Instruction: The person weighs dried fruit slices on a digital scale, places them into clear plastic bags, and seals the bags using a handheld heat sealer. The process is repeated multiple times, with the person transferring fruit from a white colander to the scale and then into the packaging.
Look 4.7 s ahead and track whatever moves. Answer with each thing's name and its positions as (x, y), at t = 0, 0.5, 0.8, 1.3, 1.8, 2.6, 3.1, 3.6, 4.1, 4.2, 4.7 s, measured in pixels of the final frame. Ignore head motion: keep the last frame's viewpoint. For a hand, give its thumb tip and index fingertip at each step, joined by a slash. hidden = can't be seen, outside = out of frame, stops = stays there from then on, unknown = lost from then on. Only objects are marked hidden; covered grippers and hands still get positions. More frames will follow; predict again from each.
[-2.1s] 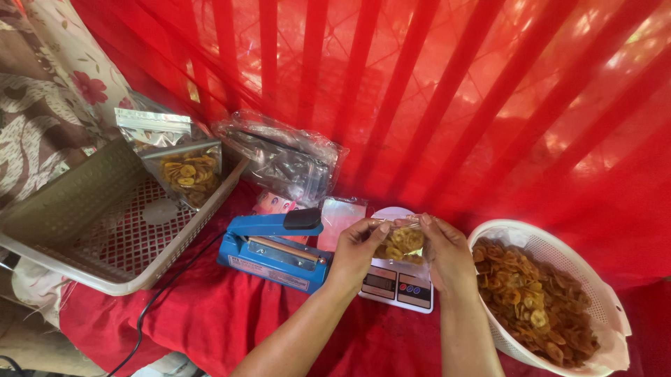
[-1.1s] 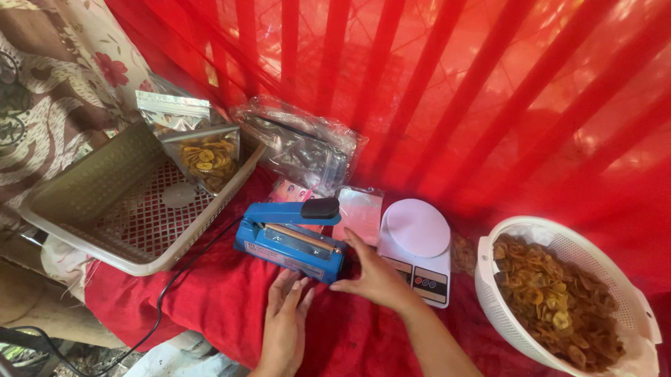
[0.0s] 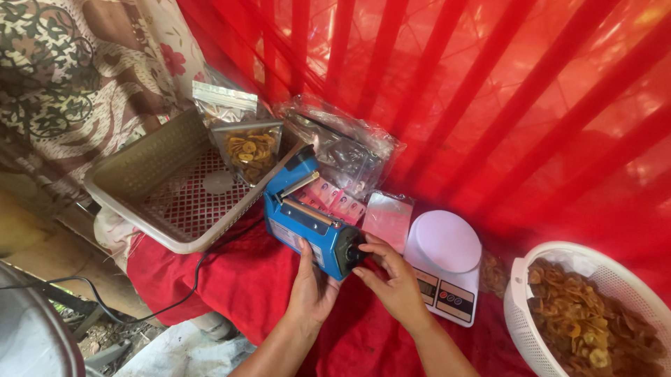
blue heat sealer: (311, 220) (312, 222) (313, 222) (312, 222) (313, 224) (321, 230) (317, 240) (319, 232) stops
small clear plastic bag: (387, 220) (387, 220) (387, 220) (387, 220) (387, 220) (387, 220) (387, 220) (387, 220) (396, 215) (396, 211) (461, 246)
left hand: (299, 241)/(327, 231) (302, 242)/(330, 233) (302, 242)/(330, 233) (302, 244)/(329, 235) (302, 244)/(330, 235) (319, 256)/(333, 245) (354, 313)/(357, 292) (362, 318)/(372, 310) (389, 259)/(394, 232) (406, 229)/(405, 199) (448, 205)/(452, 221)
right hand: (357, 274)/(361, 248) (361, 266)/(362, 250) (361, 267)/(361, 251) (363, 269)/(362, 253) (363, 271)/(361, 253) (350, 285)/(372, 233) (362, 279)/(373, 232) (388, 263)/(383, 252) (389, 255)/(385, 231) (390, 256)/(389, 239) (483, 238)/(479, 234)

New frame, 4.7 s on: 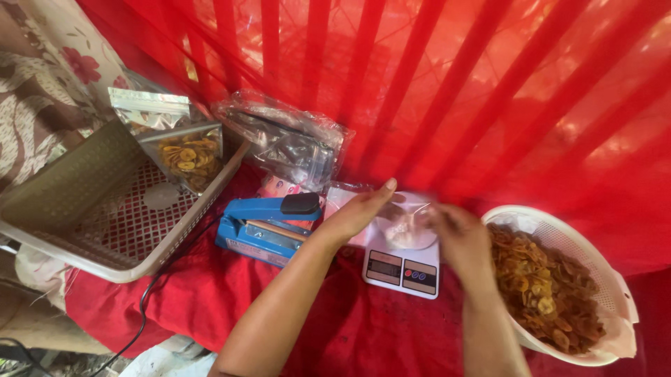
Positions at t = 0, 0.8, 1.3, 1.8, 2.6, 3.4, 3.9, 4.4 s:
small clear plastic bag: (409, 226) (458, 228) (455, 223) (411, 170) (423, 175) (448, 192) (457, 221) (462, 239)
left hand: (394, 189)/(402, 203) (449, 232)/(437, 226) (443, 211)/(445, 207) (394, 175)/(404, 167) (409, 170)/(421, 161) (433, 205)/(444, 199) (443, 222)/(457, 213) (454, 238)/(472, 224)
right hand: (430, 215)/(427, 211) (447, 217)/(455, 210) (471, 223)/(482, 222) (356, 258)/(354, 248) (381, 225)/(390, 193) (451, 200)/(459, 178) (529, 292)/(530, 274) (529, 266)/(529, 263)

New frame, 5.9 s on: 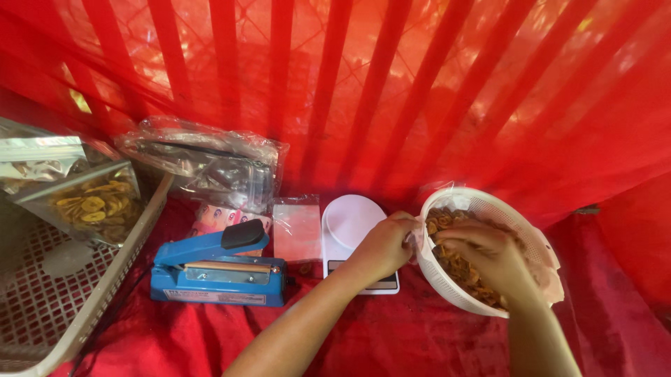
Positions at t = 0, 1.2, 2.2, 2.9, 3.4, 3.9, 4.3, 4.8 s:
small clear plastic bag: (413, 238) (404, 237) (402, 237) (396, 226) (397, 225) (397, 229) (402, 235) (398, 231)
left hand: (408, 247)/(422, 228) (399, 243)/(414, 224) (396, 246)/(409, 228) (387, 234)/(401, 213) (387, 237)/(401, 214) (388, 236)/(403, 216) (399, 243)/(412, 223) (392, 235)/(406, 217)
right hand: (449, 242)/(442, 231) (490, 243)/(486, 228) (472, 238)/(469, 229) (456, 255)/(469, 213) (488, 218)/(483, 210) (482, 257)/(484, 249) (461, 233)/(459, 226) (453, 221)/(453, 214)

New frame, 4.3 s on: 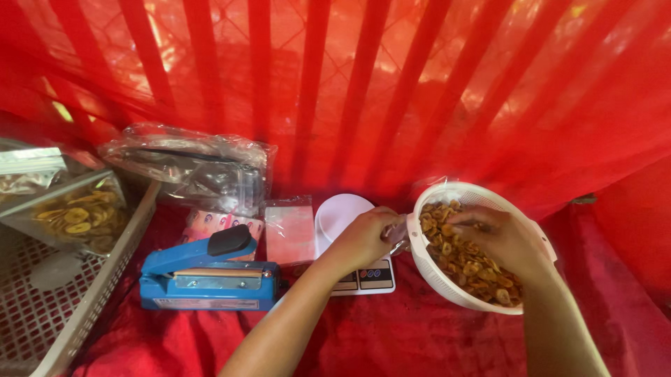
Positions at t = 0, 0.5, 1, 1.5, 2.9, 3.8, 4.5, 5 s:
right hand: (456, 229)/(453, 222) (447, 218)/(447, 211) (461, 235)/(470, 228) (432, 232)/(432, 224) (468, 248)/(465, 239) (446, 242)/(440, 227) (421, 236)/(414, 222) (432, 240)/(420, 217)

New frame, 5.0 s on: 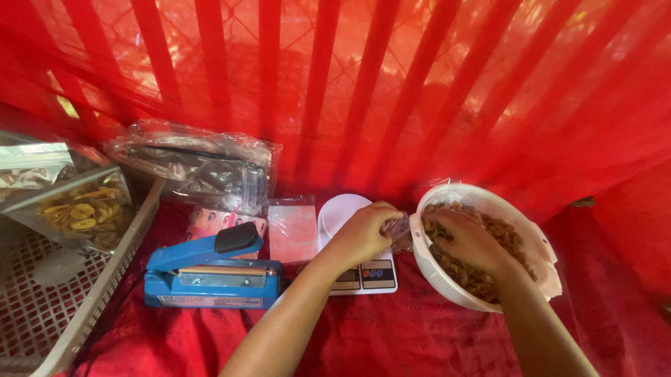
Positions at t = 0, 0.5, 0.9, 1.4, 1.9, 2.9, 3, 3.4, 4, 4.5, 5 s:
left hand: (387, 238)/(403, 216) (390, 241)/(404, 223) (392, 242)/(407, 222) (392, 241)/(405, 223) (398, 241)/(408, 224) (391, 241)/(408, 220) (391, 238)/(404, 218) (386, 236)/(402, 217) (394, 245)/(406, 222) stops
right hand: (436, 239)/(424, 217) (471, 234)/(472, 225) (466, 222)/(461, 218) (449, 247)/(448, 236) (422, 232)/(420, 220) (420, 226)/(411, 220) (442, 216)/(432, 206) (472, 230)/(473, 222) (457, 209)/(455, 203) (464, 226)/(450, 207) (456, 218)/(449, 211)

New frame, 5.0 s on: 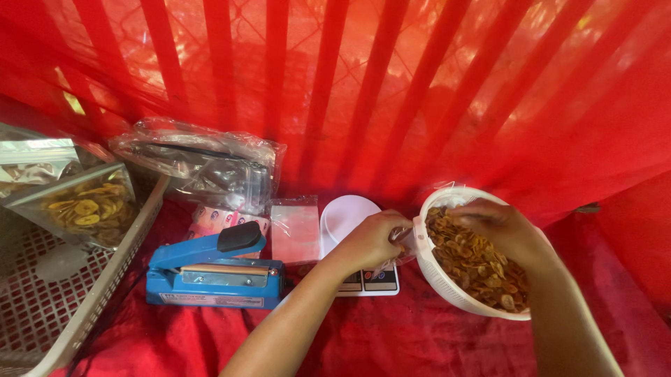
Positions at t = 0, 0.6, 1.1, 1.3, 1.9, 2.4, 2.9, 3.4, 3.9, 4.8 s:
left hand: (397, 251)/(410, 229) (392, 240)/(407, 218) (391, 239)/(404, 218) (390, 238)/(403, 217) (391, 243)/(406, 223) (397, 246)/(409, 229) (391, 239)/(405, 216) (389, 239)/(403, 216) (398, 246)/(412, 227) (398, 243)/(415, 223)
right hand: (459, 220)/(453, 212) (452, 247)/(455, 215) (494, 225)/(486, 225) (471, 238)/(471, 228) (486, 224)/(478, 218) (418, 232)/(410, 224) (465, 244)/(464, 229) (469, 231)/(466, 224) (420, 227)/(413, 218) (434, 217)/(428, 210)

